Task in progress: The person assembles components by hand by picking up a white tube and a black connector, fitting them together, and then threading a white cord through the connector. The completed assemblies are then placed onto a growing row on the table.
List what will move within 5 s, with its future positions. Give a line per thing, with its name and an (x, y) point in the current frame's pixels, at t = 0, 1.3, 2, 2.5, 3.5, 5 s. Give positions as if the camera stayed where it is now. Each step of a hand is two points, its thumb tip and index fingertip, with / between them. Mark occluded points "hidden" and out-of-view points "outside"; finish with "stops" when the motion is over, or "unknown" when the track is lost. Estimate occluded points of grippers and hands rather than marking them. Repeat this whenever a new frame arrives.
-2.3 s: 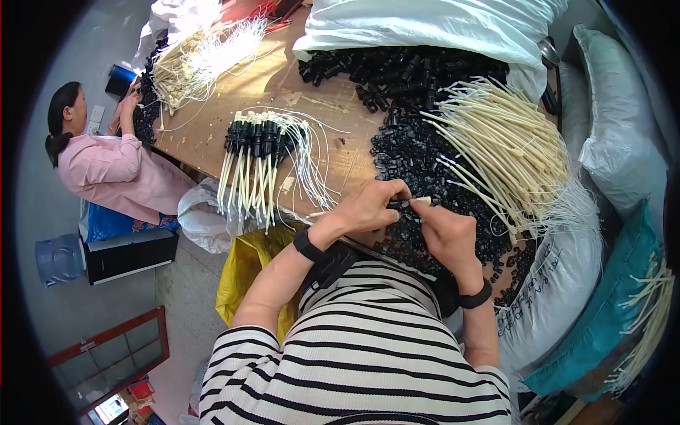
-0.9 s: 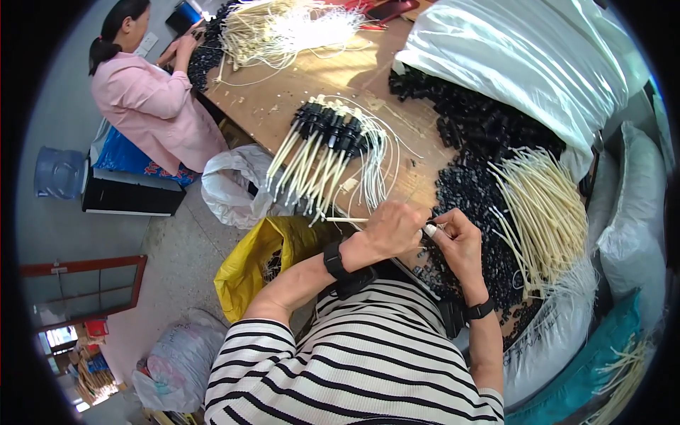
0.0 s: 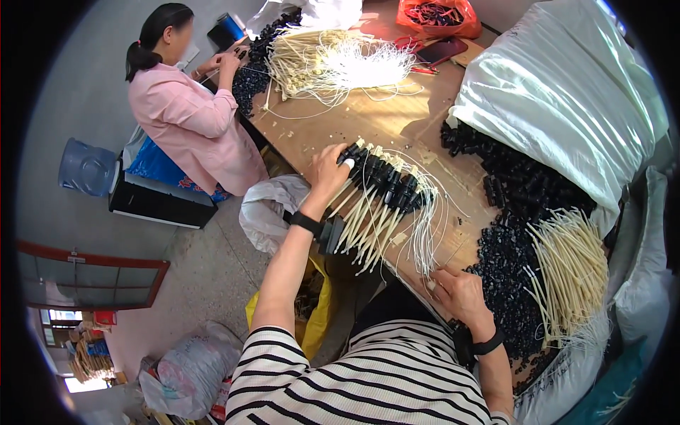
white tube with cord: hidden hidden hidden hidden (539, 309) (501, 294)
black plastic connector: hidden hidden hidden hidden (480, 195) (482, 282)
left hand: (344, 161)/(344, 144) (354, 181)/(362, 158) (380, 188)/(387, 165) (361, 177)/(366, 158) (480, 202)/(485, 194) (474, 288)/(502, 286)
right hand: (437, 287)/(435, 279) (444, 233)/(445, 226) (402, 158)/(396, 147) (425, 156)/(424, 152) (532, 319)/(539, 312) (508, 291)/(528, 271)

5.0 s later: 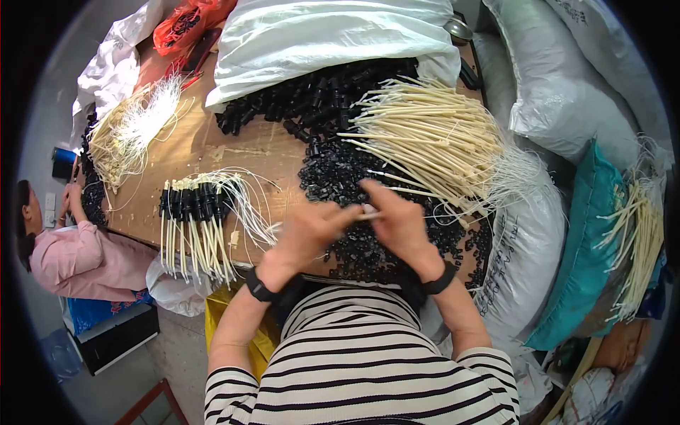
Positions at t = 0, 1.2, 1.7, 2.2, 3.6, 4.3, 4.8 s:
white tube with cord: (359, 217) (310, 228) (314, 243) (328, 249) (326, 234) (314, 225) (305, 230)
black plastic connector: (331, 220) (331, 222) (325, 237) (344, 243) (343, 226) (332, 215) (326, 213)
left hand: (332, 229)/(354, 209) (321, 230)/(334, 209) (324, 232)/(326, 229) (289, 233)/(291, 222) (320, 213)/(321, 201) (322, 216)/(324, 205) (324, 221)/(330, 201)
right hand: (368, 207)/(366, 177) (345, 226)/(341, 217) (337, 235)/(335, 231) (354, 234)/(353, 234) (353, 217)/(351, 219) (342, 216)/(340, 208) (370, 199)/(364, 196)

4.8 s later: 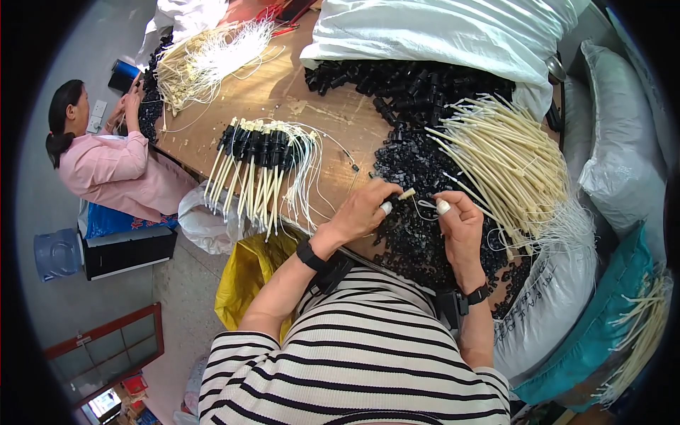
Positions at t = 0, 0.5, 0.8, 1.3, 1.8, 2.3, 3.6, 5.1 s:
white tube with cord: (365, 209) (356, 205) (363, 204) (356, 205) (369, 213) (384, 216) (370, 212) (363, 212)
black plastic connector: (390, 200) (382, 193) (387, 186) (385, 200) (388, 212) (396, 216) (393, 211) (389, 208)
left hand: (385, 206)/(397, 189) (383, 201)/(393, 181) (384, 196)/(391, 187) (371, 207)/(388, 190) (383, 217)/(400, 196) (355, 173)/(365, 166) (385, 200)/(385, 196) (386, 213)/(395, 198)
right hand: (439, 201)/(435, 196) (423, 209)/(422, 192) (398, 224)/(402, 212) (409, 210)/(409, 202) (399, 217)/(398, 209) (405, 214)/(403, 209) (402, 212)/(400, 209) (415, 225)/(400, 206)

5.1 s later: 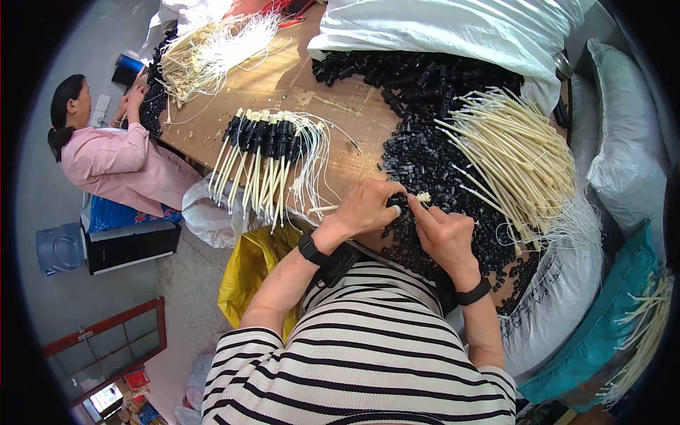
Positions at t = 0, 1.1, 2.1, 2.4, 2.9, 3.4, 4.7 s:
white tube with cord: (371, 204) (252, 150) hidden hidden hidden hidden hidden
black plastic connector: (397, 201) (259, 130) hidden hidden hidden hidden hidden
white tube with cord: (491, 202) (491, 202) (452, 181) (449, 180) (435, 198) (381, 185) (378, 210)
black plastic connector: hidden hidden (372, 122) (374, 134) (399, 177) (396, 174) (392, 209)
left hand: (394, 205)/(403, 190) (280, 133)/(278, 109) (374, 126)/(372, 109) (371, 137)/(373, 123) (393, 180)/(407, 174) (395, 184)/(397, 173) (390, 207)/(395, 204)
right hand: (423, 218)/(409, 199) (392, 208)/(392, 192) (461, 200)/(464, 193) (458, 201)/(458, 198) (443, 206)/(445, 195) (407, 212)/(410, 196) (403, 213)/(400, 205)

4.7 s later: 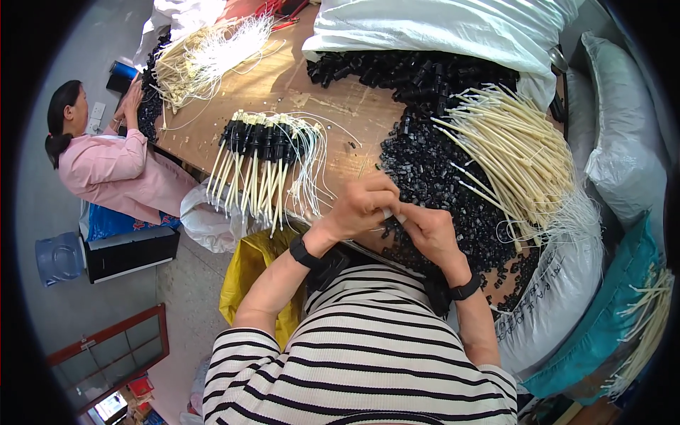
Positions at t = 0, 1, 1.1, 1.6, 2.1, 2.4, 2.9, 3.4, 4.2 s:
white tube with cord: (377, 210) (395, 210) (393, 208) (386, 199) (379, 201) (374, 201) (343, 186) (256, 154) hidden
black plastic connector: (391, 209) (409, 210) (408, 209) (406, 200) (400, 199) (400, 197) (378, 177) (258, 134) hidden
white tube with cord: hidden hidden hidden hidden hidden (491, 205) (491, 205) (491, 205) (444, 183)
left hand: (389, 207)/(394, 204) (375, 171)/(385, 165) (375, 172)/(385, 166) (400, 191)/(403, 187) (398, 208)/(409, 194) (398, 201)/(404, 188) (365, 180)/(369, 170) (337, 138)/(347, 116) (386, 165)/(400, 150)
right hand: (402, 213)/(399, 205) (421, 203)/(420, 203) unknown

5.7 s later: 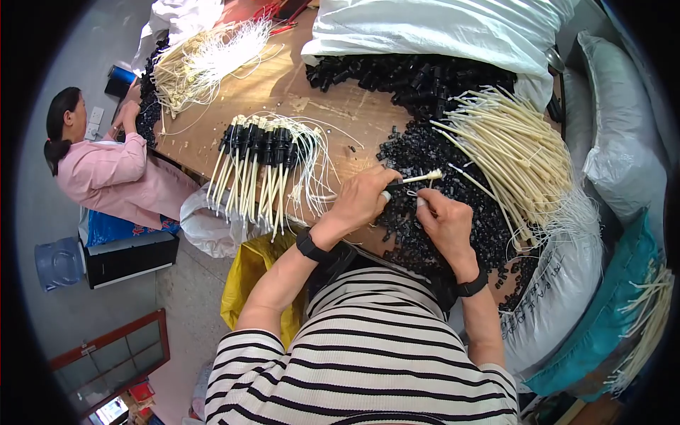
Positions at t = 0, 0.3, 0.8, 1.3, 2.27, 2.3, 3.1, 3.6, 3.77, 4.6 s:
white tube with cord: (389, 183) (390, 193) (396, 199) (401, 210) (393, 200) (393, 200) (391, 203) (338, 177) (236, 167) hidden
black plastic connector: (390, 183) (402, 194) (404, 201) (408, 209) (407, 198) (407, 198) (401, 203) (354, 171) (245, 144) hidden
left hand: (383, 194)/(397, 177) (387, 197)/(405, 187) (393, 204)/(402, 193) (378, 162)/(384, 158) (409, 192)/(417, 180) (407, 194)/(415, 182) (402, 211)/(413, 199) (348, 173)/(351, 162) (264, 144)/(262, 130) (377, 135)/(389, 125)
right hand: (419, 202)/(419, 196) (419, 199)/(419, 195) (414, 204)/(413, 197) (418, 205)/(416, 201) (417, 195)/(415, 198) (418, 196)/(416, 198) (427, 213)/(422, 201) (417, 188)/(423, 177) (411, 187)/(413, 177) (495, 201)/(498, 194)

